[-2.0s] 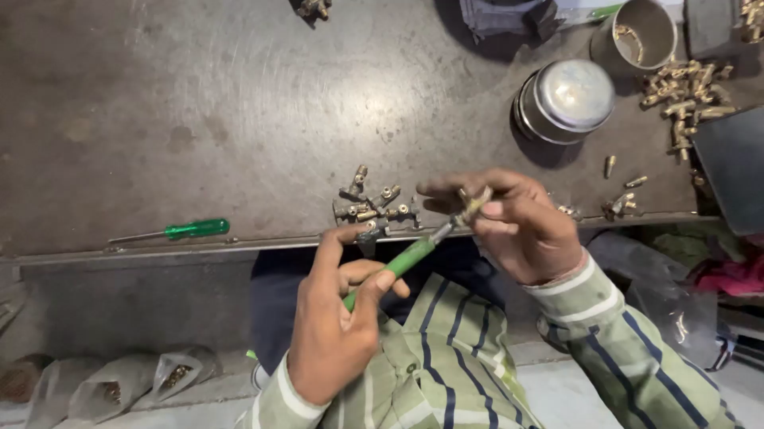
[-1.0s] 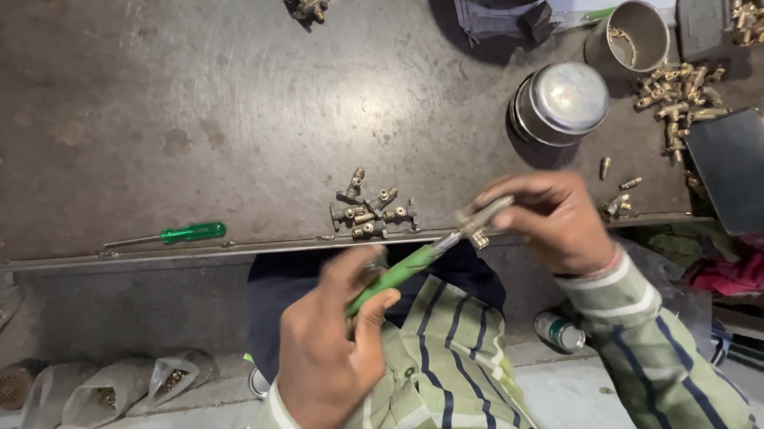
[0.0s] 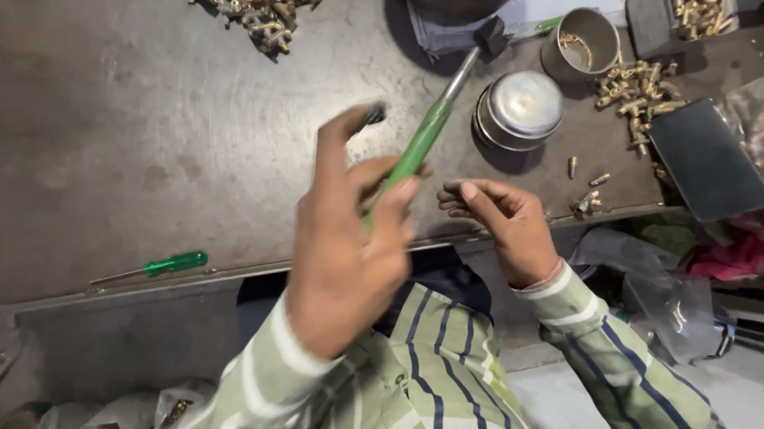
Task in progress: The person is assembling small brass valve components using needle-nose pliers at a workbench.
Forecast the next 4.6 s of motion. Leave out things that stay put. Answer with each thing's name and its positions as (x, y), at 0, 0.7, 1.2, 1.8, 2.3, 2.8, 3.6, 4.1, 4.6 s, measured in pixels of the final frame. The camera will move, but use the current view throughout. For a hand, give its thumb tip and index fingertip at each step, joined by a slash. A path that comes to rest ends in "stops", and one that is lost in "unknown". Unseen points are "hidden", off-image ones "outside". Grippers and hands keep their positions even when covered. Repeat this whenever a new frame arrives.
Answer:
green-handled tool: (420, 143) (276, 287) (354, 270) (348, 297) (373, 293) (364, 287) (467, 311) (474, 318) (396, 255)
brass valve body: (331, 202) (342, 197) (382, 217) (371, 245) (397, 245) (382, 230) (462, 269) (447, 254) (433, 241)
left hand: (412, 186)/(375, 107) (262, 307)/(232, 281) (338, 290)/(319, 248) (334, 310)/(312, 277) (358, 323)/(338, 283) (345, 310)/(325, 273) (354, 290)/(354, 229) (371, 292)/(374, 234) (396, 305)/(358, 240)
right hand: (469, 191)/(450, 189) (362, 188)/(356, 177) (406, 221)/(399, 202) (389, 236)/(379, 222) (420, 220)/(401, 198) (396, 233)/(386, 207) (435, 274)/(412, 239) (440, 273)/(413, 244) (404, 239)/(398, 223)

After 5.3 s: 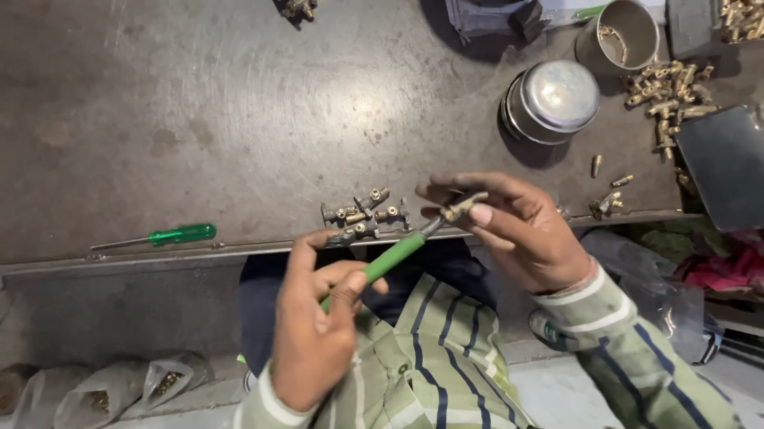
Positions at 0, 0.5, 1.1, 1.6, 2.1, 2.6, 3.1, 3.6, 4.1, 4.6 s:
green-handled tool: (389, 259) (380, 257) (403, 264) (397, 263) (375, 267) (451, 143) (312, 241) (382, 245) (297, 276) (320, 274)
brass valve body: (463, 207) (452, 202) (455, 203) (463, 191) (444, 218) (548, 13) hidden hidden hidden hidden
brass valve body: (372, 200) (372, 200) (372, 200) (372, 200) (372, 200) (372, 199) (371, 198) (422, 201) (420, 189) (417, 175)
small brass valve plug: (355, 218) (355, 218) (355, 218) (355, 218) (355, 218) (355, 218) (355, 218) (355, 218) (353, 218) (379, 211)
left hand: (356, 272)/(343, 235) (346, 285)/(334, 251) (383, 279)/(378, 252) (378, 272)/(369, 240) (346, 280)/(344, 237) (423, 187)/(398, 118) (305, 256)/(278, 218) (356, 281)/(357, 238) (287, 294)/(260, 264) (305, 293)/(274, 261)
right hand: (478, 209)/(450, 181) (465, 196)/(447, 178) (470, 203)/(455, 193) (482, 190)/(462, 179) (457, 218)/(443, 208) (486, 173)/(469, 171) (379, 207)/(378, 185) (440, 199)/(432, 185) (373, 225)/(365, 213) (398, 212)/(384, 203)

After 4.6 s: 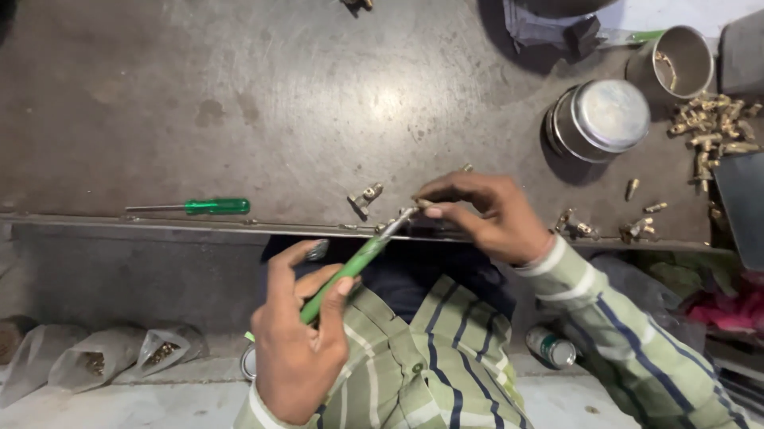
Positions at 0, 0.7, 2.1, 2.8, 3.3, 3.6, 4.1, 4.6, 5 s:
green-handled tool: (356, 265) (393, 271) (343, 284) (456, 272) (537, 324) (541, 324) (475, 262) (432, 247) (438, 244)
brass valve body: (466, 170) (466, 170) (389, 240) (474, 262) (543, 280) (547, 279) (512, 237) (505, 196) (487, 213)
small brass valve plug: (415, 209) (456, 228) hidden (496, 186) (472, 233) (475, 234) (485, 164) (507, 206) hidden
left hand: (339, 282)/(311, 247) (376, 282)/(365, 248) (333, 298)/(318, 270) (445, 282)/(415, 220) (397, 278)/(451, 216) (402, 290)/(461, 229) (480, 306)/(436, 219) (391, 274)/(399, 239) (393, 282)/(409, 248)
right hand: (434, 212)/(421, 202) (468, 218)/(450, 221) (461, 213)/(452, 183) (478, 239)/(454, 221) (503, 278)/(476, 240) (503, 275)/(476, 238) (482, 226)/(467, 214) (539, 183)/(516, 172) (514, 206)/(496, 192)

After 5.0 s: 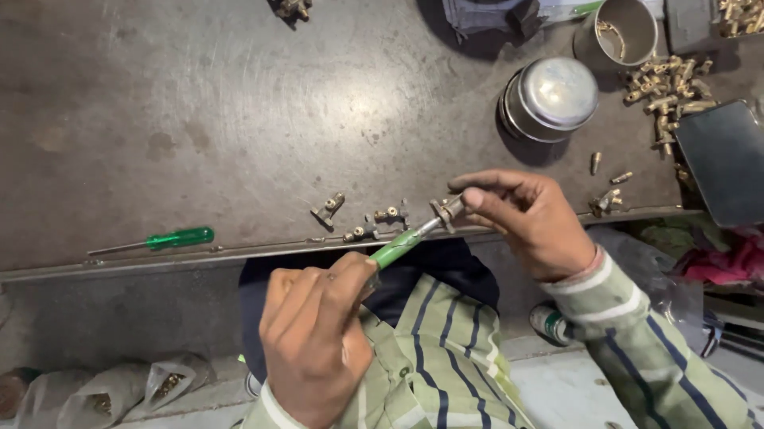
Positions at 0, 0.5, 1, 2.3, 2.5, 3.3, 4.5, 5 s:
green-handled tool: (392, 251) (379, 274) (395, 269) (380, 234) (453, 135) (362, 264) (329, 293) (408, 271)
brass valve body: (392, 214) (392, 214) (392, 214) (392, 214) (397, 214) (419, 210) (374, 241) (429, 256)
left hand: (353, 295)/(360, 260) (349, 290)/(331, 254) (381, 285)/(376, 254) (361, 237)/(354, 182) (438, 180)/(406, 91) (350, 286)/(329, 246) (315, 313)/(301, 279) (400, 288)/(363, 230)
right hand: (473, 200)/(457, 188) (463, 216)/(448, 203) (471, 203)/(456, 194) (502, 163)/(477, 165) (467, 192)/(457, 182) (437, 205)/(436, 196) (402, 228)/(391, 200) (425, 247)/(399, 232)

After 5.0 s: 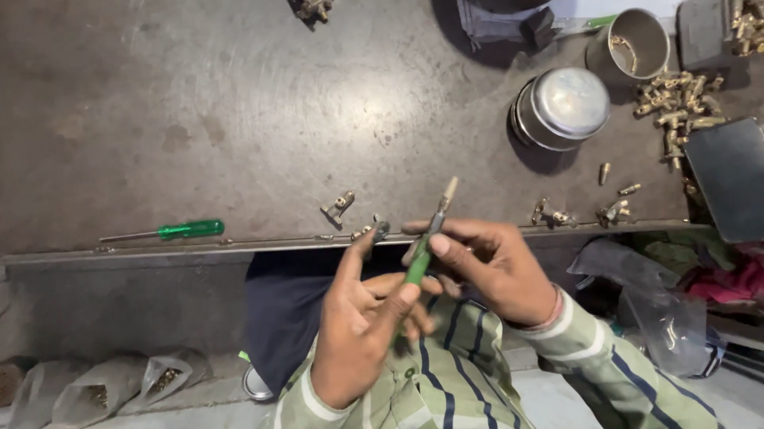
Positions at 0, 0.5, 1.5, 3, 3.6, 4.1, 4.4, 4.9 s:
green-handled tool: (418, 268) (508, 320) (386, 250) (401, 259) (397, 262) (389, 267) (403, 272) (393, 257)
brass valve body: (437, 254) (507, 274) hidden (468, 202) (473, 190) (456, 219) (521, 168) (456, 210)
left hand: (410, 284)/(375, 226) (363, 282)/(400, 218) (379, 275)/(352, 234) (387, 266)/(370, 234) (388, 270)/(376, 231) (364, 275)/(355, 233) (379, 268)/(384, 238) (377, 274)/(373, 234)
right hand: (437, 245)/(411, 230) (464, 274)/(438, 240) (452, 214)/(431, 198) (485, 201)/(469, 193) (488, 196)/(471, 181) (471, 220)/(457, 207) (540, 170)/(523, 154) (470, 216)/(450, 193)

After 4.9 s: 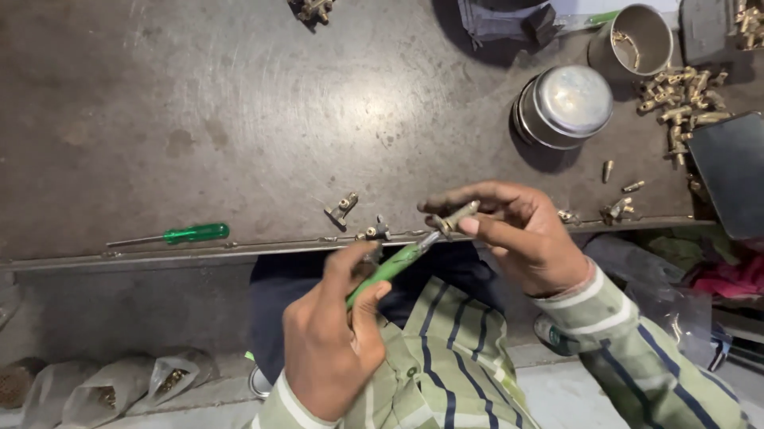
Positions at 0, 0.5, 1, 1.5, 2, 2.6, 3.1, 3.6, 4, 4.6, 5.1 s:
green-handled tool: (392, 267) (382, 278) (471, 155) (260, 257) (350, 268) (334, 311) (393, 271) (395, 281) (482, 296) (513, 327) (423, 264)
brass valve body: (341, 210) (341, 210) (339, 212) (336, 213) (409, 206) (378, 253) (433, 211) (493, 236) (497, 259) (518, 278) (470, 248)
left hand: (376, 284)/(372, 245) (366, 285)/(350, 242) (449, 189)/(421, 109) (254, 281)/(219, 247) (337, 287)/(316, 250) (322, 316)/(303, 286) (377, 284)/(363, 245) (375, 290)/(351, 243) (398, 302)/(368, 231) (375, 280)/(417, 231) (427, 313)/(381, 234)
right hand: (468, 224)/(448, 200) (468, 228)/(455, 216) (486, 191)/(467, 183) (358, 217)/(348, 192) (427, 204)/(415, 190) (442, 208)/(428, 179) (439, 206)/(424, 184) (482, 198)/(449, 197) (458, 254)/(442, 225) (471, 274)/(442, 241) (432, 234)/(420, 223)

